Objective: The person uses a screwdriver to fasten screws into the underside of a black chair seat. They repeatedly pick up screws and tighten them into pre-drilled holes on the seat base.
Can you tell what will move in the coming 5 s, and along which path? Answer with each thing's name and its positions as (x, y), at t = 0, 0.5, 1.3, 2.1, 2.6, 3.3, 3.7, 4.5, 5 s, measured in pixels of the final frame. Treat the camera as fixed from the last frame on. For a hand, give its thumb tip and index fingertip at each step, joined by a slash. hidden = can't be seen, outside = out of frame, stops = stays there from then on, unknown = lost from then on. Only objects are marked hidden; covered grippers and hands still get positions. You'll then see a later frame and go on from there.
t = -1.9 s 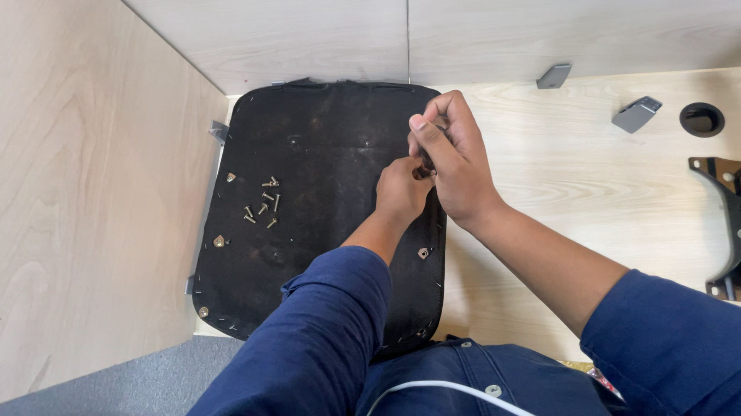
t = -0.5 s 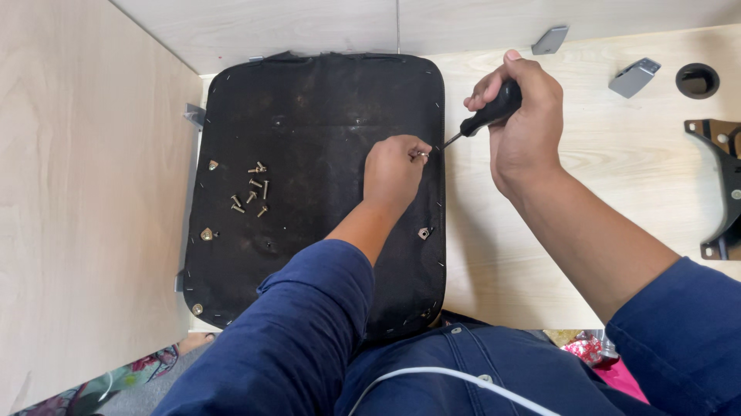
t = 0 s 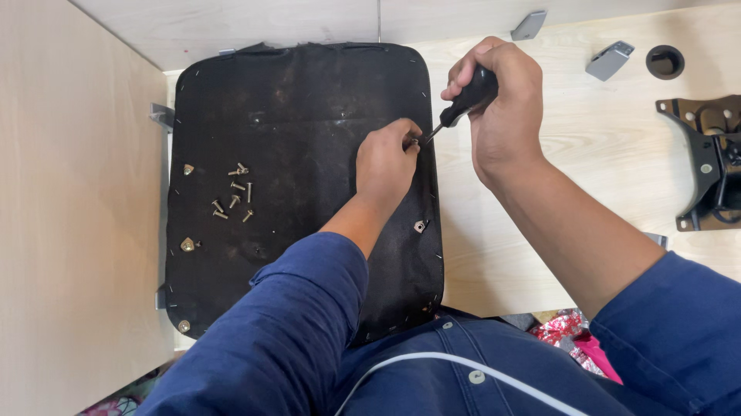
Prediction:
black-handled screwdriver: (462, 104) (453, 97) (439, 105) (435, 103) (430, 105) (420, 101) (426, 107) (416, 107) (428, 109)
right hand: (491, 52)/(477, 71) (480, 47)/(463, 67) (440, 54)/(437, 95) (430, 56)/(425, 86) (428, 44)/(419, 98) (426, 54)/(405, 71) (423, 49)/(419, 68) (412, 62)/(393, 97) (408, 72)/(422, 84)

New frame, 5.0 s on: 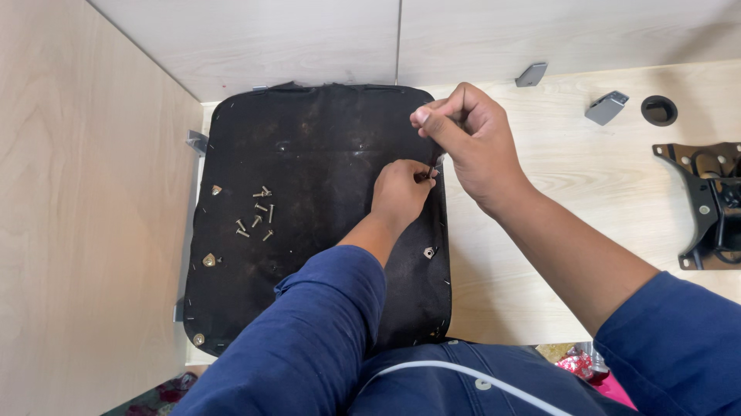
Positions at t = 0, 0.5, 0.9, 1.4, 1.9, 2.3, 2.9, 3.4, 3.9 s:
small metal screw: (430, 176) (428, 177) (426, 178) (428, 177) (428, 175) (428, 175) (427, 181) (433, 189) (427, 191)
left hand: (433, 179)/(431, 175) (430, 180)/(429, 171) (430, 181)/(429, 174) (428, 178)/(429, 174) (430, 177)/(429, 173) (426, 178)/(428, 172) (432, 186)/(430, 175) (396, 235)/(355, 192) (361, 238)/(326, 197)
right hand: (424, 111)/(436, 121) (450, 97)/(421, 116) (437, 97)/(458, 108) (435, 100)/(425, 110) (432, 100)/(429, 121) (429, 98)/(438, 109) (431, 101)/(421, 111) (456, 87)/(429, 106) (430, 104)/(438, 115)

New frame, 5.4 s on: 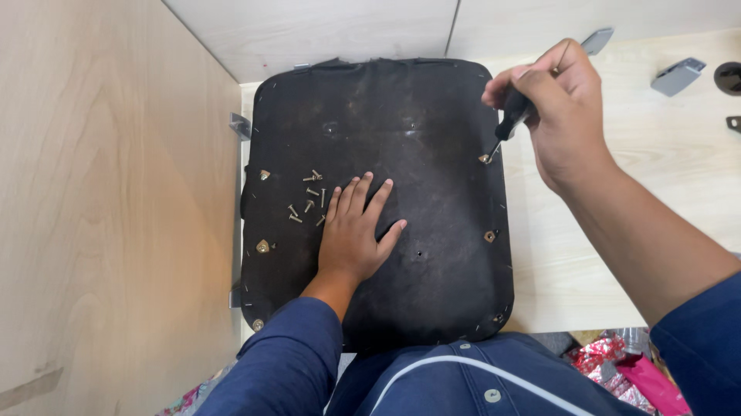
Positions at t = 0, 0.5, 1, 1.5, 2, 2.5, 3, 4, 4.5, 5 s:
black-handled screwdriver: (511, 118) (513, 111) (526, 116) (518, 114) (523, 123) (517, 122) (513, 113) (504, 120) (511, 114) (509, 120)
right hand: (524, 69)/(533, 71) (534, 69)/(513, 81) (558, 57)/(538, 74) (545, 64)/(524, 80) (540, 63)/(547, 71) (530, 71)/(537, 86) (542, 64)/(506, 78) (510, 71)/(519, 78) (533, 70)/(493, 86) (517, 66)/(524, 76)

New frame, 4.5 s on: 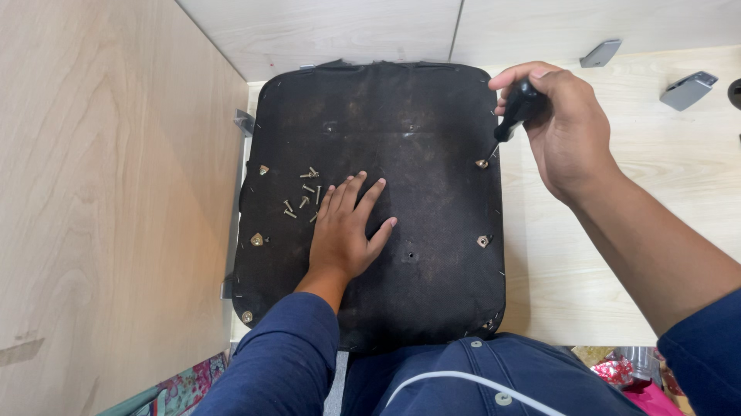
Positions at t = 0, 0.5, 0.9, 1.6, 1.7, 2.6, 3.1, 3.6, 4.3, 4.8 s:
black-handled screwdriver: (513, 117) (511, 124) (507, 114) (512, 116) (512, 119) (506, 133) (510, 111) (512, 117) (513, 126) (520, 119)
right hand: (536, 74)/(497, 89) (521, 70)/(528, 81) (526, 74)/(503, 87) (538, 73)/(505, 91) (526, 77)/(514, 92) (506, 87)/(517, 100) (530, 68)/(499, 84) (523, 67)/(516, 73) (528, 73)/(516, 92) (539, 68)/(538, 77)

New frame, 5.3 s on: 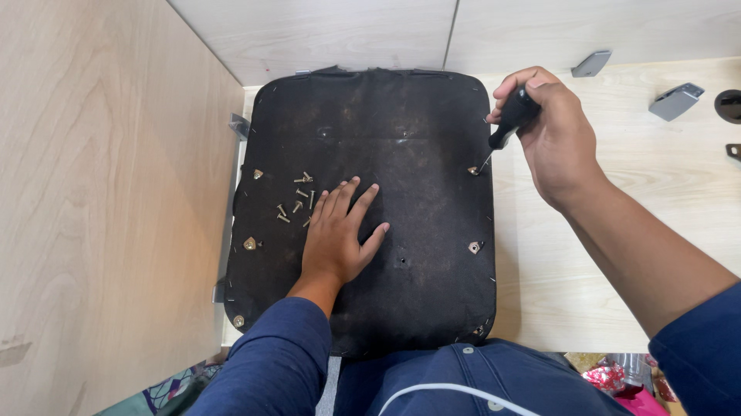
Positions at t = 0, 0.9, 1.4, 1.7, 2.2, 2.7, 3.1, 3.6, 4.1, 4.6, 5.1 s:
black-handled screwdriver: (508, 124) (514, 135) (513, 131) (513, 132) (515, 135) (505, 124) (498, 134) (503, 133) (514, 121) (504, 132) (491, 128)
right hand: (536, 81)/(502, 94) (541, 93)/(537, 93) (542, 88)/(536, 88) (542, 87)/(537, 89) (547, 91)/(543, 95) (527, 84)/(503, 97) (498, 85)/(493, 109) (507, 88)/(516, 98) (537, 77)/(497, 87) (511, 85)/(512, 97) (495, 86)/(484, 103)

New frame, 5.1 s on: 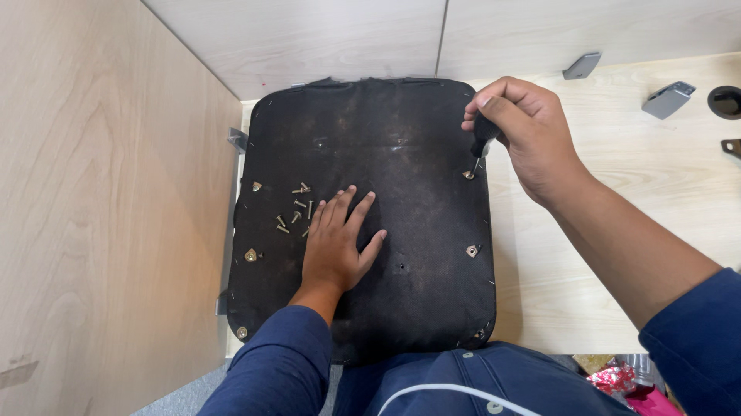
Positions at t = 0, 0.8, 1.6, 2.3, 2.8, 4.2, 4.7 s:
black-handled screwdriver: (482, 136) (492, 142) (507, 145) (498, 135) (498, 134) (489, 136) (499, 136)
right hand: (483, 95)/(473, 111) (496, 99)/(509, 107) (529, 108)/(515, 132) (508, 82)/(514, 92) (507, 87)/(507, 101) (496, 96)/(483, 113) (508, 75)/(498, 107)

